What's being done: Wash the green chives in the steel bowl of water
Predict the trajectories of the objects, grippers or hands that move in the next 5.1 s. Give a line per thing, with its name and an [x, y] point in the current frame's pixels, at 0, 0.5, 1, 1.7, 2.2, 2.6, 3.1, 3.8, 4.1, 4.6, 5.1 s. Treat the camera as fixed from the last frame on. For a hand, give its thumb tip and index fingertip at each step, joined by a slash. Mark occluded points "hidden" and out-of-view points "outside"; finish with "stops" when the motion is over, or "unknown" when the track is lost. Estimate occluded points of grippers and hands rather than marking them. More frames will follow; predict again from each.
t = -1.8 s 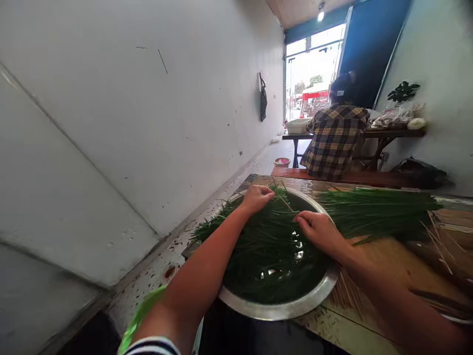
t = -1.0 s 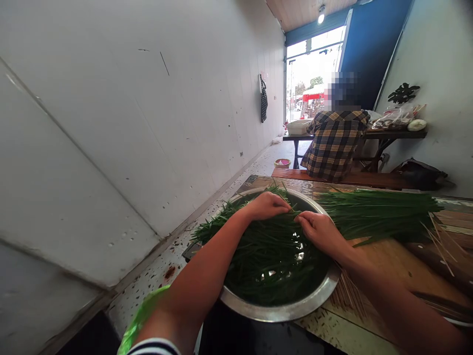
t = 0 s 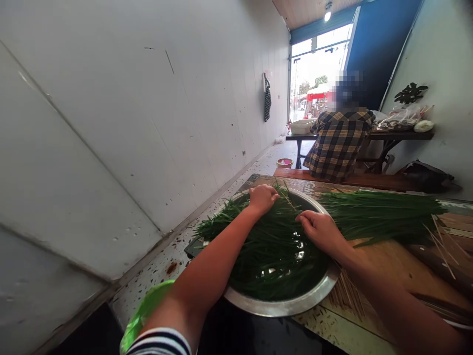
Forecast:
left hand: [277, 197]/[278, 198] [279, 194]/[279, 195] [279, 194]/[279, 194] [278, 194]/[279, 194] [282, 197]/[284, 197] [274, 191]/[278, 192] [285, 207]/[292, 194] [279, 205]/[268, 207] [275, 206]/[275, 206] [276, 196]/[276, 197] [278, 197]/[278, 196]
right hand: [302, 218]/[295, 222] [302, 218]/[295, 223] [303, 218]/[295, 222] [303, 218]/[295, 222] [303, 218]/[295, 222] [302, 216]/[296, 221] [310, 213]/[303, 207] [303, 213]/[296, 217] [299, 216]/[291, 220] [299, 218]/[293, 224] [300, 218]/[293, 225]

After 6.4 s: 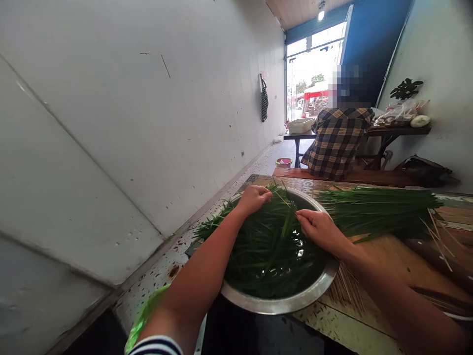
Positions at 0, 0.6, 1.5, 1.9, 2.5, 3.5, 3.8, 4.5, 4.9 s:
left hand: [272, 194]/[273, 198] [273, 193]/[275, 198] [273, 198]/[275, 200] [272, 202]/[272, 200] [274, 194]/[275, 196] [275, 193]/[278, 191] [284, 211]/[293, 209] [272, 191]/[268, 191] [273, 191]/[274, 190]

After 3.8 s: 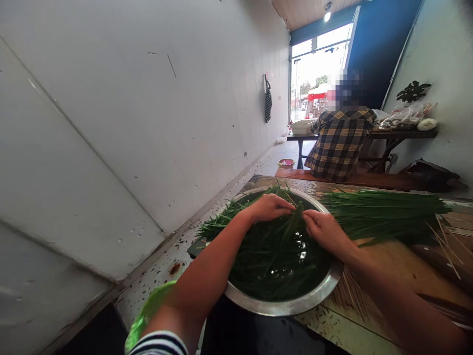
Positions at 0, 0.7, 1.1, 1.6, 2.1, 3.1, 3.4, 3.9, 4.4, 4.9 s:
left hand: [287, 212]/[296, 210] [274, 192]/[271, 192] [275, 192]/[276, 191] [278, 194]/[281, 191] [277, 194]/[280, 191] [277, 195]/[282, 192] [277, 197]/[283, 192] [273, 187]/[270, 194] [272, 204]/[260, 205] [268, 200]/[266, 199]

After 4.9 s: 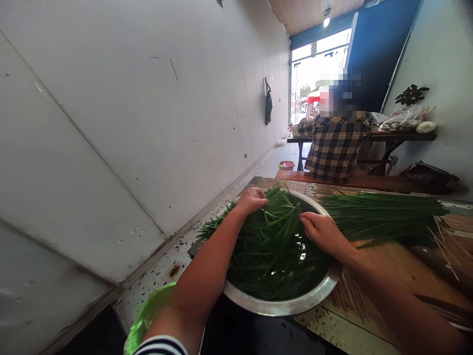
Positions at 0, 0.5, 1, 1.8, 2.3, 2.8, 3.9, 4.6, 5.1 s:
left hand: [268, 202]/[266, 200] [275, 196]/[277, 193] [273, 186]/[277, 191] [277, 194]/[279, 193] [279, 195]/[281, 193] [292, 209]/[294, 209] [277, 198]/[279, 196] [270, 192]/[274, 189] [284, 211]/[286, 211]

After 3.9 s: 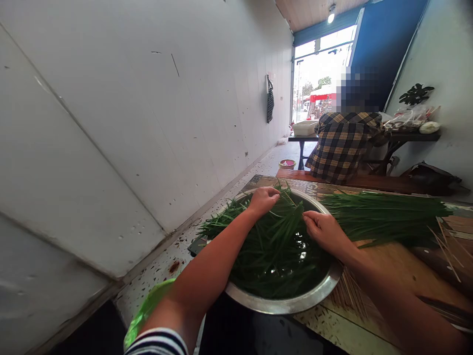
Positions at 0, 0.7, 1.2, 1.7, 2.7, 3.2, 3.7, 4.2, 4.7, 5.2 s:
left hand: [278, 196]/[280, 195] [271, 191]/[275, 188] [285, 210]/[286, 210] [281, 194]/[282, 193] [279, 195]/[283, 192] [289, 206]/[295, 205] [279, 203]/[278, 202] [279, 195]/[279, 196] stops

